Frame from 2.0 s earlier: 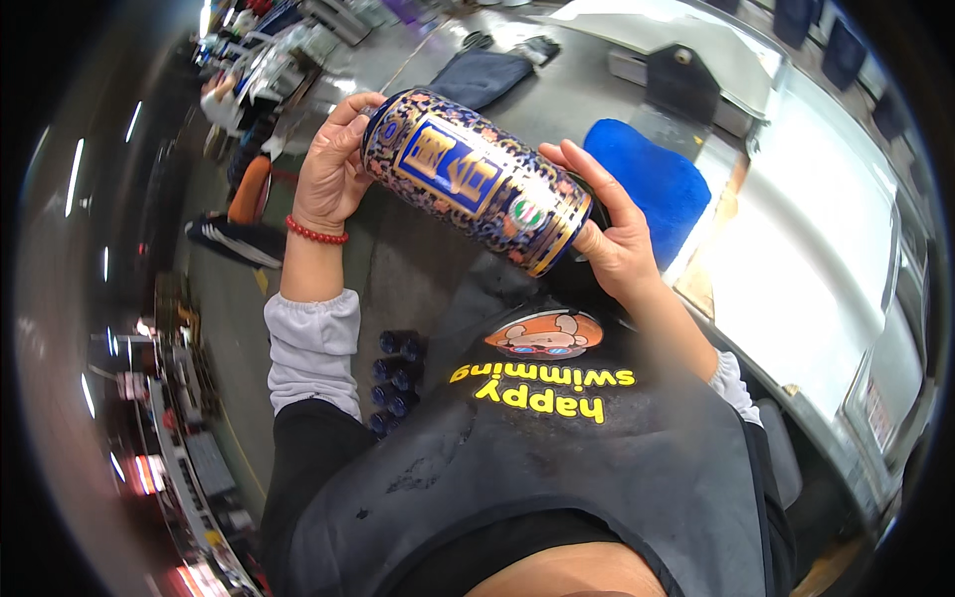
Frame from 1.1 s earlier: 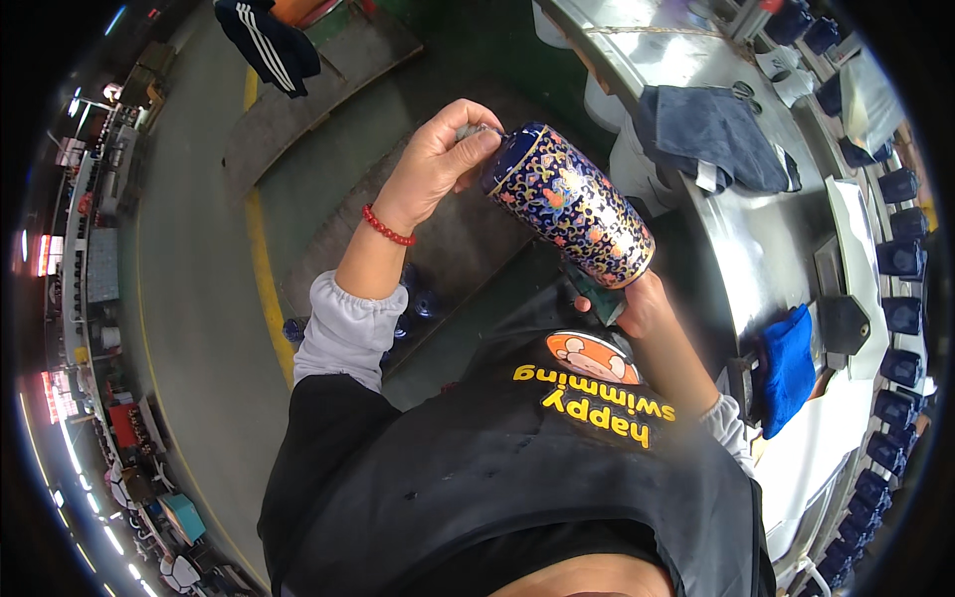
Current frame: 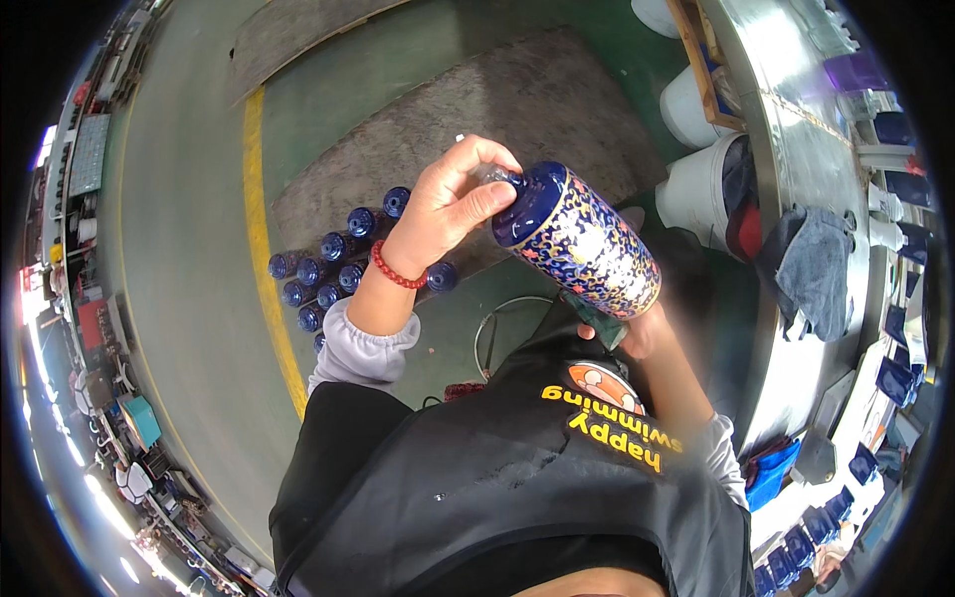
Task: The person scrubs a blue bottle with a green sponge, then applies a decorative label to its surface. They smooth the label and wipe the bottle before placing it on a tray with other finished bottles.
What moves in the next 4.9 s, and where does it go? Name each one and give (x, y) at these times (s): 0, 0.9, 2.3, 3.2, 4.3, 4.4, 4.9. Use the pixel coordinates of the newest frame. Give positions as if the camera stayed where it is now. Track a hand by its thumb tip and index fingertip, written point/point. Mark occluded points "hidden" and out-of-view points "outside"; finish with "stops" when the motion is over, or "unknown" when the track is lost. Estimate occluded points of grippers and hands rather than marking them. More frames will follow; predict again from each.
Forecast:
blue bottle with ornate floral decal: (575, 242) (584, 266) (614, 356) (613, 353) (616, 356) (616, 355) (592, 341)
flat green scraper: (600, 321) hidden (704, 289) (683, 326) (687, 333) (688, 332) hidden
left hand: (510, 190)/(512, 172) (538, 186)/(556, 174) (653, 277)/(659, 280) (653, 276)/(654, 276) (656, 277)/(653, 280) (657, 276)/(653, 280) (606, 254)/(607, 262)
right hand: (618, 268)/(587, 263) (626, 331)/(604, 312) (697, 304)/(695, 286) (666, 359)/(653, 320) (659, 361)/(657, 324) (655, 361)/(654, 325) (628, 421)/(644, 398)

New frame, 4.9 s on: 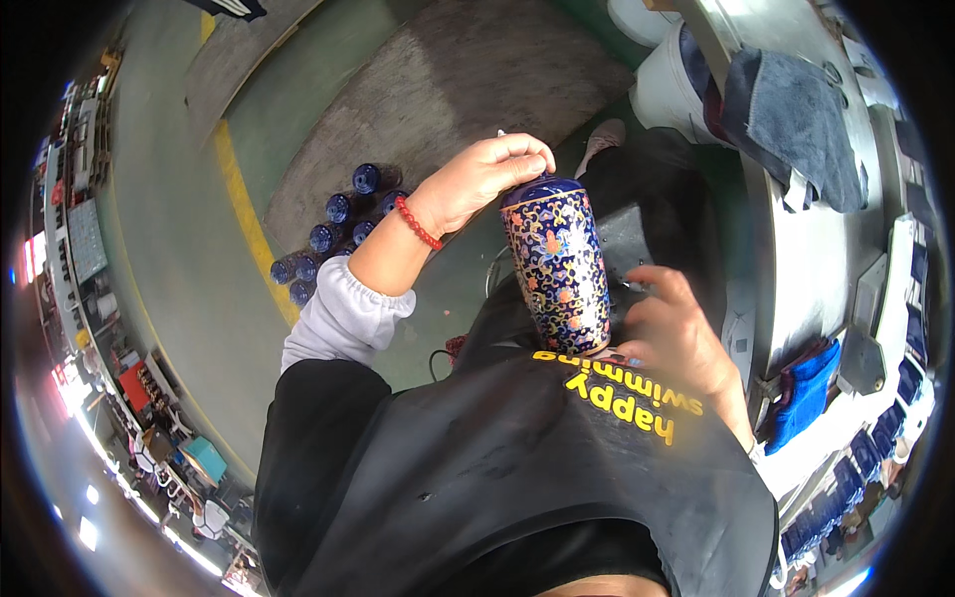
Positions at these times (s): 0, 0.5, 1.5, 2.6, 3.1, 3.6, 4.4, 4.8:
blue bottle with ornate floral decal: (557, 263) (534, 268) (271, 217) hidden hidden hidden hidden hidden
flat green scraper: hidden hidden (778, 132) hidden hidden hidden (877, 466) (822, 408)
plain dark blue bottle: hidden hidden hidden hidden hidden (922, 279) (873, 427) (844, 354)
left hand: (545, 164)/(553, 173) (499, 175)/(504, 180) (242, 217)/(237, 223) (313, 210)/(296, 214) (733, 255)/(754, 251) (787, 299)/(796, 303) (874, 473)/(913, 413) (875, 361)/(866, 355)
right hand: (624, 347)/(636, 318) (597, 335)/(606, 308) (756, 142)/(770, 95) (764, 164)/(747, 127) unknown

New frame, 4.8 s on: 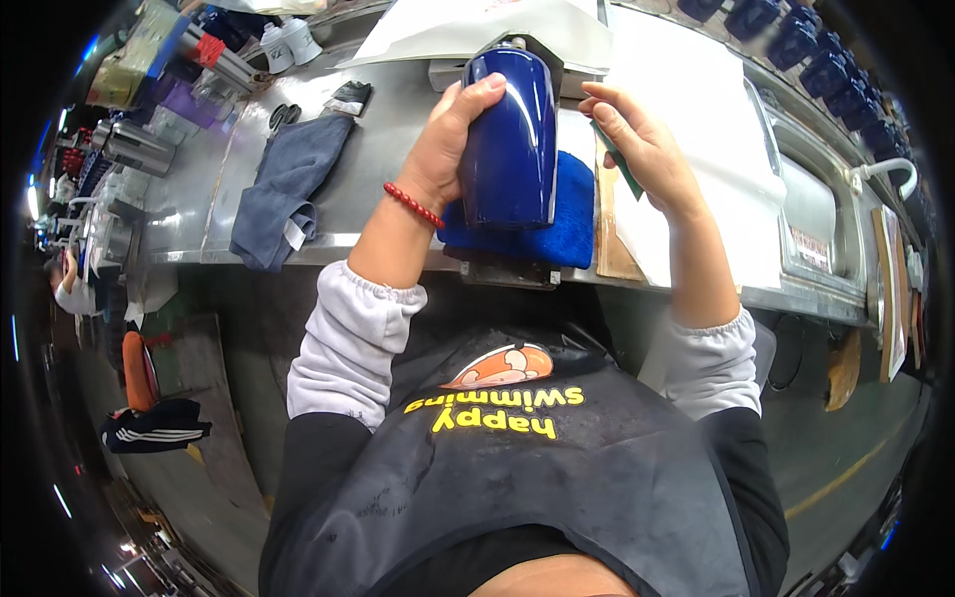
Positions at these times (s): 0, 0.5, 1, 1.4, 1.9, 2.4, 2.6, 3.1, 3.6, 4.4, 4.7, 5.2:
flat green scraper: (618, 160) hidden hidden hidden hidden hidden hidden hidden hidden (741, 409) (678, 404) (585, 205)
plain dark blue bottle: (509, 137) (483, 132) (505, 135) stops
large white paper sheet: (686, 157) (686, 157) (680, 208) (683, 196) (721, 116) (661, 94) (666, 88) (678, 90) (739, 106) (774, 400) (712, 422) hidden
left hand: (495, 86)/(513, 93) (488, 71)/(513, 81) (610, 288)/(632, 261) (646, 277)/(650, 270) (683, 65)/(678, 50) (559, 105)/(570, 70) (489, 134)/(498, 104) (392, 168)/(399, 141) (417, 186)/(424, 161) (411, 159)/(406, 134) (420, 162)/(416, 132) (345, 192)/(352, 164)
right hand: (595, 109)/(586, 90) (729, 257)/(745, 228) (774, 238)/(781, 229) (769, 209)/(772, 210) (804, 203)/(811, 182) (700, 143)/(697, 120) (698, 137)/(701, 130) (694, 118)/(691, 86) (757, 76)/(743, 60) (762, 410)/(754, 403) (699, 400)/(700, 401) (589, 194)/(582, 165)

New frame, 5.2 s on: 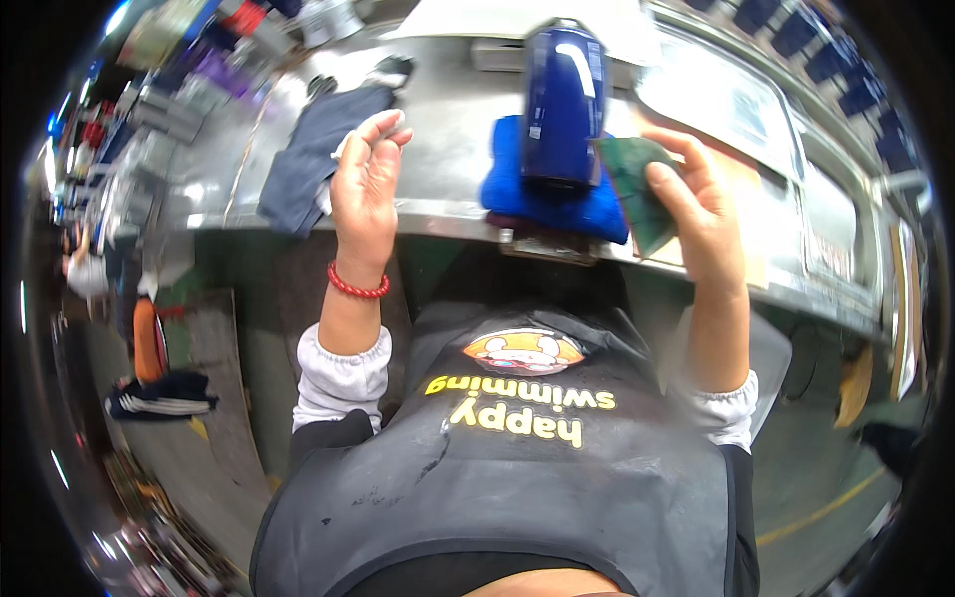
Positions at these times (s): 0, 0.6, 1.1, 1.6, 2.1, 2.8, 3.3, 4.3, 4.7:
flat green scraper: (639, 187) (520, 160) (435, 151) (435, 151) (435, 151) hidden hidden hidden hidden
grey-blue cloth: (316, 157) (316, 157) (323, 153) (255, 160) (343, 115) hidden hidden hidden hidden
folded stack of floral decal sheets: (830, 231) (830, 231) (830, 231) (830, 231) (830, 231) (830, 231) (830, 231) (772, 193) (748, 192)
left hand: (385, 145)/(394, 119) (285, 108)/(294, 97) (314, 149)/(300, 143) (274, 147)/(266, 133) (557, 47)/(551, 50) (382, 56)/(374, 47) outside (724, 83)/(712, 68) (742, 79)/(735, 66)
right hand: (650, 169)/(642, 141) (333, 189)/(332, 181) (405, 260)/(397, 223) (525, 202)/(521, 170) (829, 301)/(830, 276) (718, 96)/(704, 93) (806, 189)/(788, 205) (757, 210)/(752, 235) (739, 218)/(741, 235)

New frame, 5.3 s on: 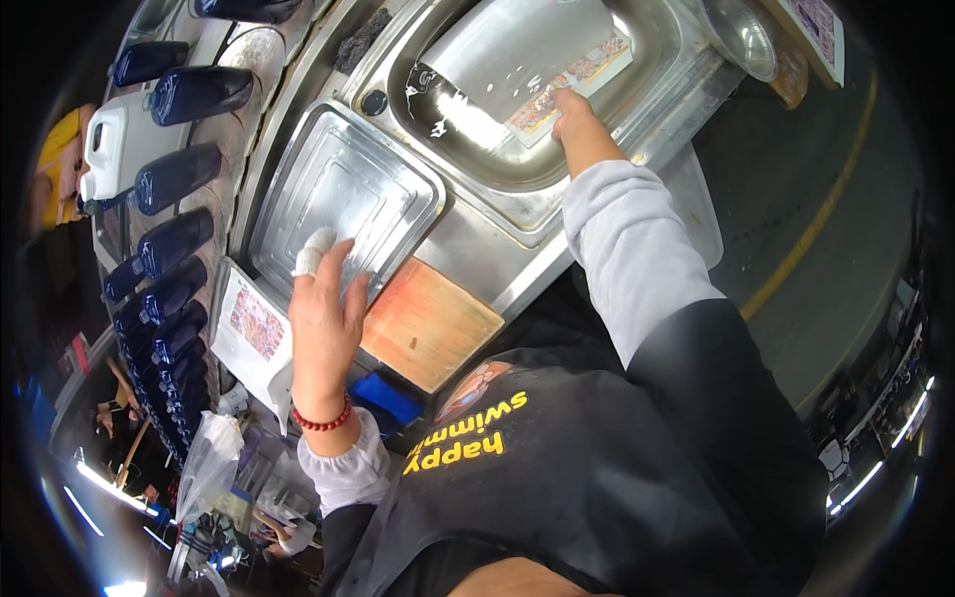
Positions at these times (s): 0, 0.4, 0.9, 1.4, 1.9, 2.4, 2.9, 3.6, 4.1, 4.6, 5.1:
folded stack of floral decal sheets: (530, 63) (525, 63) (527, 63) (525, 58) (525, 47) (525, 50) (528, 51) (569, 57) (575, 21) (578, 0) (588, 21)
left hand: (357, 276)/(344, 244) (371, 188)/(362, 155) (386, 166)/(378, 138) (373, 201)/(365, 174) (360, 256)/(351, 230) (352, 316)/(342, 295) (361, 365)/(349, 348) (434, 364)/(395, 342) (461, 365)/(435, 333) (379, 320)/(365, 313) (359, 292)/(335, 286)
right hand: (546, 87)/(549, 95) (554, 85)/(558, 92) (557, 62)/(546, 75) (541, 68)/(540, 73) (543, 65)/(546, 62) (543, 64)/(553, 57) (548, 58)/(559, 48) (583, 29)/(591, 19) outside outside (640, 1)/outside

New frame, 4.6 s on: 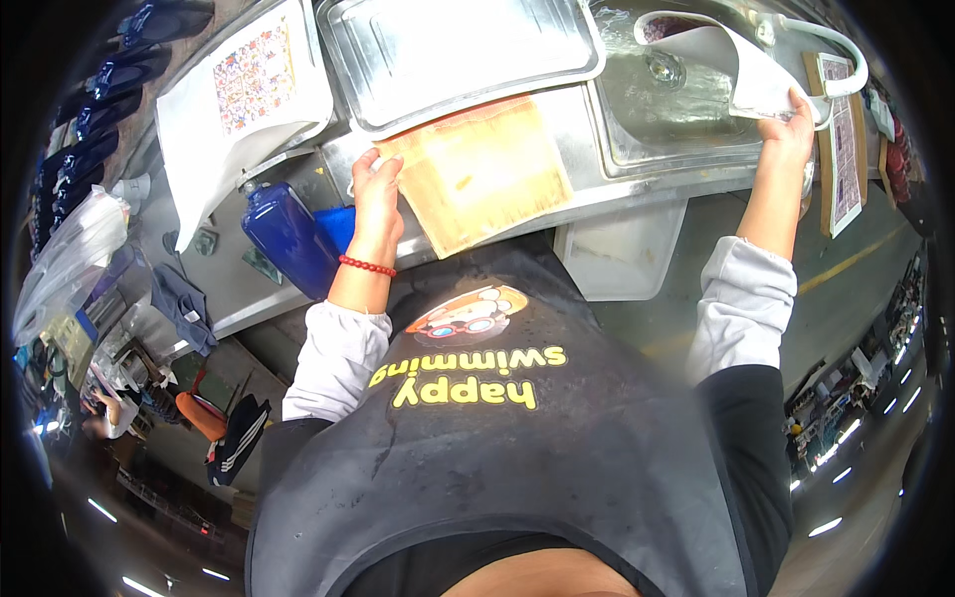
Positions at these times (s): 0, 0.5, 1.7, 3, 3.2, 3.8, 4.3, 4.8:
folded stack of floral decal sheets: (734, 60) (730, 73) (734, 82) (543, 14) (492, 19) (487, 33) (504, 77) (501, 81)
rectangular steel tray: (460, 45) (475, 37) (458, 49) (396, 104) stops
left hand: (398, 159)/(367, 153) (383, 124)/(355, 106) (372, 143)/(357, 127) (373, 115)/(344, 64) (396, 78)/(430, 13) (405, 98)/(439, 60) outside outside
right hand: (790, 85)/(784, 78) (782, 93)/(775, 86) (785, 102)/(777, 94) outside (528, 1)/outside (589, 37)/(547, 28) (590, 121)/(557, 105) (570, 167)/(573, 143)

